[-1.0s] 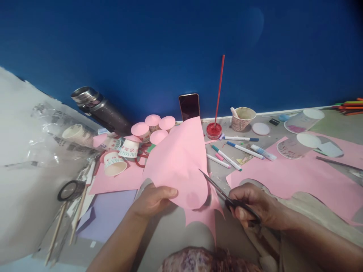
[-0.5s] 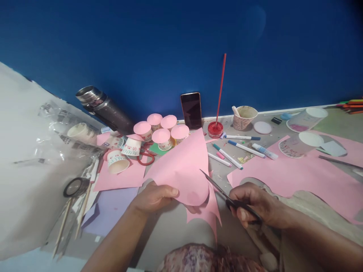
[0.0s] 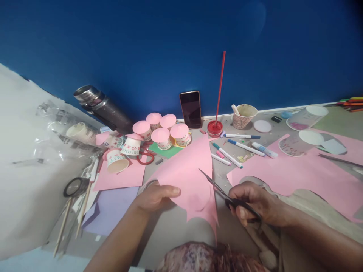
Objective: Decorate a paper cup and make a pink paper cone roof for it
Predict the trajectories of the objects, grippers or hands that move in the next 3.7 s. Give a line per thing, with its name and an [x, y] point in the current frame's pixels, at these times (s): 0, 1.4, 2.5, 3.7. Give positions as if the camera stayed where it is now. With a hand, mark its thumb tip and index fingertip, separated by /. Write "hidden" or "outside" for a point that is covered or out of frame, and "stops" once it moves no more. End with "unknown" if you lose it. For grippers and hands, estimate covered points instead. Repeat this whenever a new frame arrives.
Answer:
black-handled scissors: [229, 198] [227, 198] [228, 204] [229, 209]
left hand: [179, 191]/[184, 186] [180, 179]/[181, 178] [180, 182]/[186, 168] [182, 186]/[186, 170]
right hand: [230, 215]/[236, 218] [236, 212]/[238, 220] [234, 221]/[239, 226] [233, 226]/[240, 229]

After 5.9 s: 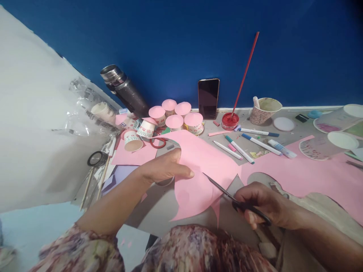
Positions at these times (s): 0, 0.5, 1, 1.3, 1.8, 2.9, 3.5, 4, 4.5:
pink paper sheet with a circle outline: hidden hidden [201, 170] [202, 172] [203, 170] [216, 142] [214, 148] stops
black-handled scissors: [235, 202] [235, 202] [235, 203] [235, 203] [235, 200] [238, 177] [236, 180] [235, 179] [232, 180]
right hand: [240, 221]/[246, 221] [238, 221]/[247, 222] [238, 220]/[244, 223] [239, 220]/[246, 223] [237, 216]/[247, 220] [232, 186]/[239, 194] [226, 185]/[240, 193] [225, 186]/[240, 193] [226, 190]/[231, 195]

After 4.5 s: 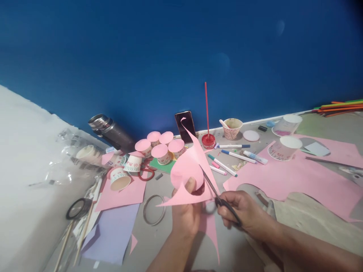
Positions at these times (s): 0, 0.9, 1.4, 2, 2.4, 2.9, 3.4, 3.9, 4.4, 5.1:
pink paper sheet with a circle outline: [193, 171] [193, 171] [192, 173] [189, 173] [191, 174] [192, 173] [192, 174] [191, 175] [188, 178] [189, 179]
black-handled scissors: [219, 199] [220, 199] [221, 200] [221, 202] [220, 203] [220, 203] [220, 203] [220, 204] [217, 206] [218, 207]
left hand: [198, 176]/[193, 172] [192, 175]/[190, 170] [195, 181]/[190, 174] [194, 179]/[189, 171] [192, 178]/[184, 166] [189, 178]/[184, 167] [191, 179]/[186, 169] [193, 180]/[185, 172] [189, 178]/[187, 178] [191, 177]/[189, 179]
right hand: [214, 211]/[222, 216] [218, 211]/[227, 226] [218, 215]/[229, 225] [221, 216]/[228, 228] [219, 218]/[226, 231] [218, 218]/[227, 230] [218, 218]/[227, 226] [218, 218]/[227, 227] [216, 223]/[224, 229] [218, 223]/[223, 227]

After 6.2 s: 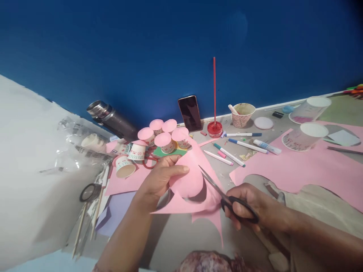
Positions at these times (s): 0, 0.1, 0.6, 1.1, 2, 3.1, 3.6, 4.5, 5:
pink paper sheet with a circle outline: [192, 178] [193, 180] [195, 179] [195, 180] [193, 180] [192, 180] [193, 181] [194, 184] [193, 187]
left hand: [193, 169]/[192, 163] [193, 172]/[194, 166] [194, 170]/[198, 157] [194, 170]/[198, 158] [192, 170]/[198, 158] [192, 171]/[192, 169] [193, 169]/[199, 161] [195, 173]/[197, 169] [195, 174]/[191, 173]
right hand: [231, 208]/[231, 221] [229, 212]/[233, 221] [231, 209]/[233, 218] [228, 209]/[236, 220] [229, 213]/[235, 218] [229, 211]/[233, 218] [226, 212]/[234, 218] [228, 213]/[235, 220] [230, 217]/[234, 222]

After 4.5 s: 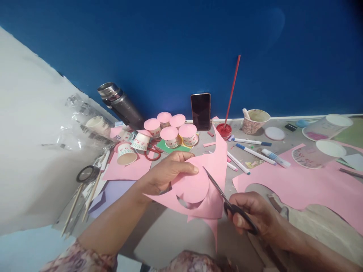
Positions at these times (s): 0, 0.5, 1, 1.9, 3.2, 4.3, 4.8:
pink paper sheet with a circle outline: [199, 184] [198, 186] [198, 188] [198, 192] [198, 195] [197, 200] [197, 203]
black-handled scissors: [228, 203] [228, 205] [227, 205] [229, 208] [229, 210] [229, 213] [229, 214]
left hand: [202, 172]/[203, 169] [202, 173]/[197, 172] [202, 175]/[197, 172] [201, 181]/[191, 178] [202, 183]/[187, 177] [203, 189]/[184, 179] [203, 191]/[183, 175]
right hand: [230, 219]/[234, 227] [233, 223]/[233, 229] [234, 223]/[233, 229] [233, 225]/[237, 233] [233, 229]/[238, 235] [233, 235]/[238, 240] [230, 235]/[237, 241]

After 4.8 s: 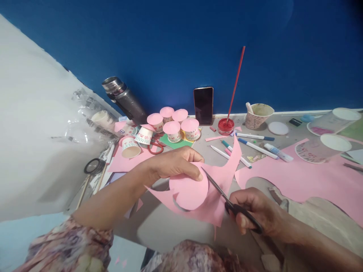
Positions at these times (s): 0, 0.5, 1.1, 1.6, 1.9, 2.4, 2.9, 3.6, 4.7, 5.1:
pink paper sheet with a circle outline: [199, 191] [198, 192] [198, 191] [203, 178] [203, 177] [204, 179] [203, 180] [205, 182] [205, 185] [204, 186]
black-handled scissors: [230, 203] [230, 201] [230, 201] [231, 193] [231, 192] [231, 193] [231, 193] [231, 194] [232, 196] [232, 197]
left hand: [205, 181]/[186, 166] [203, 180]/[187, 168] [203, 180]/[187, 166] [203, 164]/[196, 163] [207, 163]/[199, 163] [210, 166]/[194, 166] [208, 164]/[189, 165] [208, 168]/[192, 169] [205, 170]/[197, 171] [203, 173]/[195, 172]
right hand: [230, 222]/[237, 228] [232, 217]/[236, 227] [229, 216]/[236, 226] [228, 207]/[238, 214] [233, 206]/[236, 213] [235, 207]/[236, 214] [233, 211]/[237, 215] [228, 211]/[237, 216] [229, 214]/[236, 217] [232, 216]/[238, 219]

